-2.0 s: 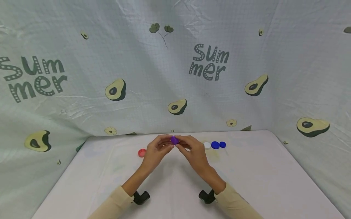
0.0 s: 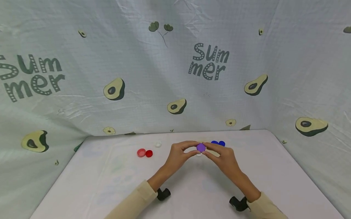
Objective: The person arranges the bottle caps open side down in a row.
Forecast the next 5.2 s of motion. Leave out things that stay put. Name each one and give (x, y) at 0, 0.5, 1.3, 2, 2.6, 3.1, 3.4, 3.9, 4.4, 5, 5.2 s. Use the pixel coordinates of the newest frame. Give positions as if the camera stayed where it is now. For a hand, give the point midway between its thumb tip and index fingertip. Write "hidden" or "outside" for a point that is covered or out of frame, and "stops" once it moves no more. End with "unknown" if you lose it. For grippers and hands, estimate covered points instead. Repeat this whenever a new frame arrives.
purple bottle cap: (201, 148) (206, 148) (209, 147) (208, 150) (208, 150) (207, 152) stops
left hand: (198, 148) (203, 148) (205, 146) (205, 150) (205, 151) (204, 153) (205, 154) (197, 150) (160, 150) (143, 152) (143, 152)
right hand: (201, 150) (206, 149) (208, 149) (207, 151) (207, 151) (207, 153) (207, 154) (207, 152) (179, 156) (154, 154) (150, 153)

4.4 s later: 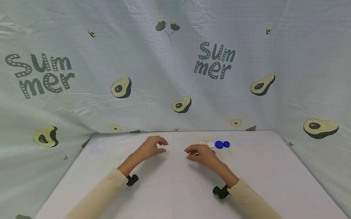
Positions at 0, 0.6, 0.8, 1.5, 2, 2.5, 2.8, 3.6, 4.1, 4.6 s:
dark red bottle cap: (154, 152) (154, 152) (154, 152) (153, 152) (154, 152) (154, 150) (155, 148) (168, 150) (177, 150) (183, 148)
left hand: (164, 148) (148, 150) (148, 150) (149, 152) (151, 152) (151, 151) (152, 149) (165, 151) (174, 151) (180, 149)
right hand: (184, 155) (159, 152) (155, 151) (154, 151) (153, 153) (154, 152) (155, 150) (168, 152) (176, 152) (183, 150)

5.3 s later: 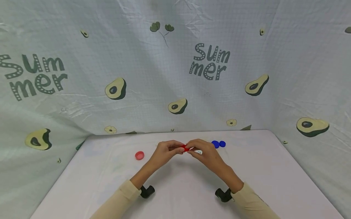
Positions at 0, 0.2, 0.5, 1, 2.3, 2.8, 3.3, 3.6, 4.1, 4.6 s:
dark red bottle cap: (185, 148) (185, 149) (187, 148) (190, 147) (202, 150) (208, 149) (215, 148) (217, 147) stops
left hand: (182, 149) (182, 148) (183, 147) (185, 147) (198, 151) (205, 149) (212, 149) (214, 148) stops
right hand: (184, 151) (184, 151) (186, 150) (189, 149) (201, 152) (208, 152) (215, 151) (217, 150) stops

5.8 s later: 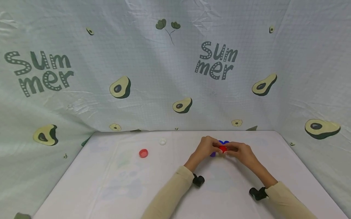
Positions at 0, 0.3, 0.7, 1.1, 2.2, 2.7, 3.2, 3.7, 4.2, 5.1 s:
left hand: (220, 149) (220, 149) (220, 151) (220, 153) (194, 143) (164, 142) (157, 139) (159, 141) (160, 142) (163, 142)
right hand: (223, 149) (222, 150) (221, 151) (222, 153) (218, 151) (189, 146) (168, 141) (163, 141) (163, 141) (166, 142)

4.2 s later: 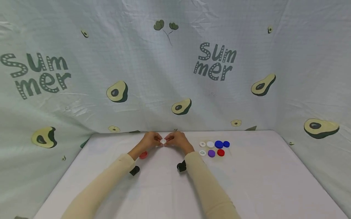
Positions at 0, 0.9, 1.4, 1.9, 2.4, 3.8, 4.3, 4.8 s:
white bottle cap with blue logo: (163, 141) (165, 143) (168, 147) (173, 148) (179, 149) (192, 145) (196, 145) (199, 145)
left hand: (159, 143) (162, 144) (166, 148) (171, 149) (174, 147) (189, 146) (193, 146) (196, 145)
right hand: (162, 142) (165, 144) (167, 147) (172, 148) (178, 149) (192, 147) (196, 147) (198, 146)

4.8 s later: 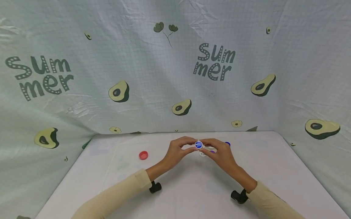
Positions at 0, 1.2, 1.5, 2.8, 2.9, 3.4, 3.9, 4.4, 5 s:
white bottle cap with blue logo: (199, 145) (214, 149) (220, 148) (230, 143) (230, 143) (231, 145) (230, 148) stops
left hand: (196, 145) (210, 150) (217, 149) (227, 144) (227, 144) (227, 146) (227, 148) stops
right hand: (198, 147) (213, 152) (221, 151) (229, 145) (229, 145) (229, 147) (229, 149) stops

